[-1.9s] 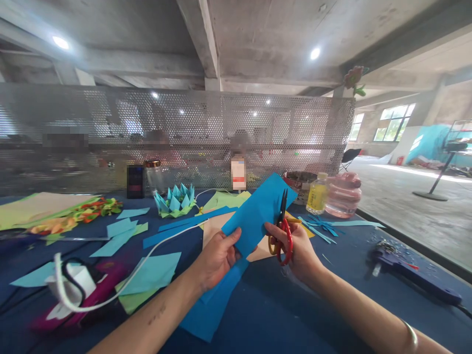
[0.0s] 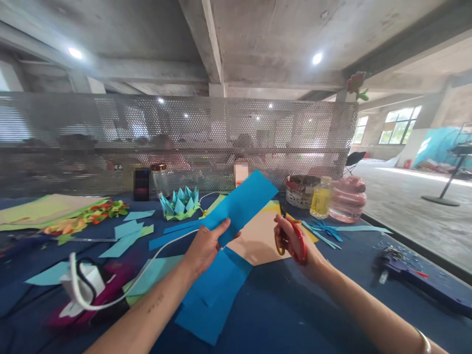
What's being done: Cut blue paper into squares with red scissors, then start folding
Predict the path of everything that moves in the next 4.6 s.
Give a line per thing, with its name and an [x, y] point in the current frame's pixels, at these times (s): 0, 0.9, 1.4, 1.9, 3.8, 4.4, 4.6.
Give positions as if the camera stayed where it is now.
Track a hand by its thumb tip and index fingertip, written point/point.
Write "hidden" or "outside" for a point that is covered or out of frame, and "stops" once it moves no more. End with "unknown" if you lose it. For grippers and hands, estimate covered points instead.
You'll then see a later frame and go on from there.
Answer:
red-handled scissors: [291, 234] [279, 248] [279, 248] [279, 250] hidden [280, 248] [281, 248]
blue paper sheet: [240, 207] [244, 211] [246, 212] [248, 213] [253, 218] [254, 226] [254, 226]
left hand: [236, 218]/[235, 212] [241, 225]/[236, 229] [242, 226]/[239, 229] [242, 225]/[243, 224] [246, 228]/[251, 226] [250, 233]/[254, 229] [249, 232]/[254, 228]
right hand: [277, 217]/[277, 227] [259, 237]/[267, 251] [260, 239]/[271, 257] [260, 238]/[264, 255] unknown

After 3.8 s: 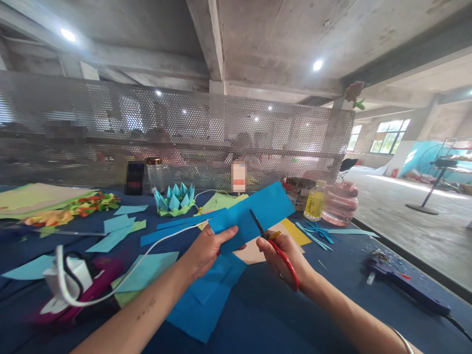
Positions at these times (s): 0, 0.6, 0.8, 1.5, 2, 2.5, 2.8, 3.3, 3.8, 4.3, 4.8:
red-handled scissors: hidden [276, 247] [276, 247] [276, 246] [276, 247] [277, 246] [277, 245] [276, 244] [277, 246] [264, 251] [280, 238]
blue paper sheet: [251, 217] [251, 224] [251, 225] [251, 230] [252, 230] [242, 236] [241, 236] [228, 238] [232, 253] [237, 268] [242, 237]
small blue paper rectangle: hidden hidden hidden hidden hidden [257, 226] [257, 226] [257, 226] [257, 226] [256, 238] [261, 235]
left hand: [243, 226]/[248, 225] [247, 231]/[251, 228] [246, 231]/[251, 227] [250, 236]/[253, 229] [251, 237]/[254, 232] [250, 236]/[254, 230] [251, 237]/[254, 231] [239, 239]/[240, 231] [236, 256]/[244, 243] [239, 271]/[249, 260] [245, 229]/[247, 231]

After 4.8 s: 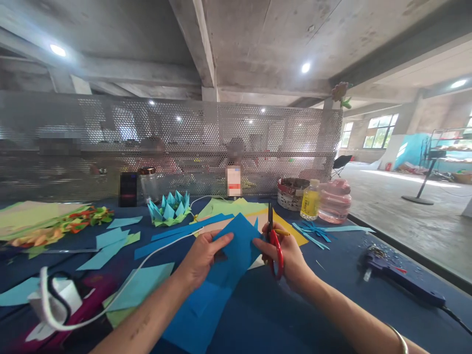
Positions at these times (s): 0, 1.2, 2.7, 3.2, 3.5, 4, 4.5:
red-handled scissors: [274, 241] hidden [265, 255] stops
blue paper sheet: [236, 243] [216, 225] [219, 228] [220, 229] [220, 229] [220, 230] [225, 236]
small blue paper rectangle: [254, 239] [236, 265] stops
left hand: [238, 234]/[241, 235] [226, 223]/[227, 222] [227, 228]/[223, 237] [229, 228]/[222, 238] [228, 227]/[229, 233] [231, 229]/[229, 234] [237, 236]/[235, 237]

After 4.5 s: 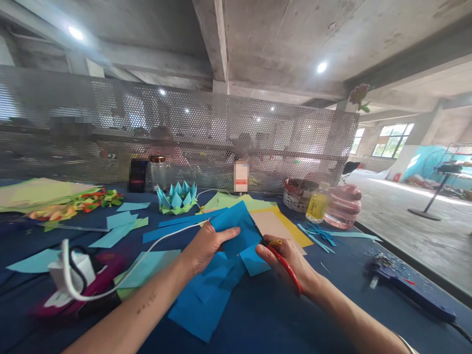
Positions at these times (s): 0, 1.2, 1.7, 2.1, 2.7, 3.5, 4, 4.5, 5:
red-handled scissors: [274, 252] [276, 252] [276, 251] [278, 251] [277, 251] [278, 250] [284, 241] [268, 247] [271, 245]
blue paper sheet: [236, 229] [240, 233] [241, 234] [243, 237] [243, 237] [247, 245] [240, 237] [235, 235] [236, 236]
left hand: [249, 231]/[246, 232] [251, 235]/[252, 226] [251, 235]/[252, 230] [255, 240]/[253, 238] [256, 240]/[256, 239] [259, 247]/[261, 236] [251, 236]/[253, 232] [246, 236]/[241, 237] [246, 235]/[235, 240]
right hand: [253, 247]/[274, 258] [256, 245]/[275, 258] [256, 246]/[277, 256] [257, 243]/[276, 256] [256, 244]/[276, 256] [258, 243]/[277, 256] [267, 228]/[278, 245] [268, 259]/[267, 245] [278, 252]/[270, 243]

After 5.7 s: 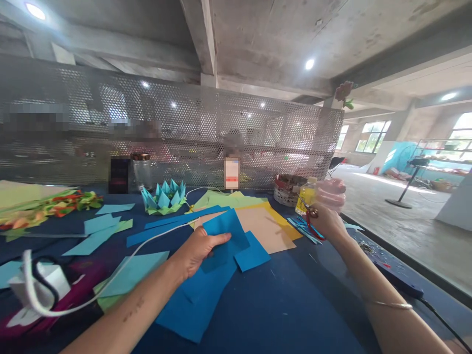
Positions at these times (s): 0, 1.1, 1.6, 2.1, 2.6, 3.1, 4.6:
red-handled scissors: [310, 215] [292, 242] stops
blue paper sheet: [226, 233] [233, 236] [240, 231] [241, 232] [226, 230] [228, 233] [244, 231]
small blue paper rectangle: [252, 254] [252, 254] [252, 254] [252, 254] [249, 252] [253, 241] [252, 233]
blue paper square: hidden hidden [213, 230] [200, 283] [200, 283] hidden hidden
left hand: [237, 233]/[223, 238] [240, 232]/[237, 234] [224, 218]/[218, 224] [223, 256]/[224, 243] [225, 222]/[219, 223] [231, 224]/[229, 223] [237, 227]/[238, 229]
right hand: [309, 214]/[309, 214] [247, 243]/[256, 250] [253, 237]/[258, 246] [258, 232]/[258, 239] [249, 251]/[256, 232] [259, 242]/[257, 238] [254, 228]/[259, 242]

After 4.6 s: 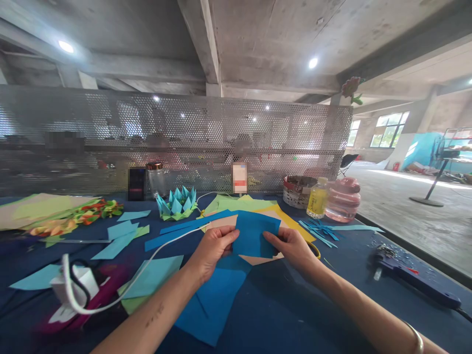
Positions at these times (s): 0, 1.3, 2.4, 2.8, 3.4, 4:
red-handled scissors: [311, 249] [311, 249] [311, 249] [311, 249] [311, 249] [295, 246]
blue paper sheet: [253, 235] [256, 235] [258, 235] [255, 240] [250, 245] [239, 233]
small blue paper rectangle: [260, 236] [259, 236] [260, 236] [257, 240] [252, 245] [242, 233]
left hand: [246, 231]/[248, 233] [248, 231]/[247, 240] [248, 230]/[245, 243] [252, 236]/[252, 241] [258, 247]/[255, 253] [247, 235]/[243, 233]
right hand: [263, 232]/[269, 246] [264, 231]/[264, 241] [264, 232]/[266, 245] [263, 234]/[261, 245] [259, 240]/[263, 254] [289, 237]/[288, 236]

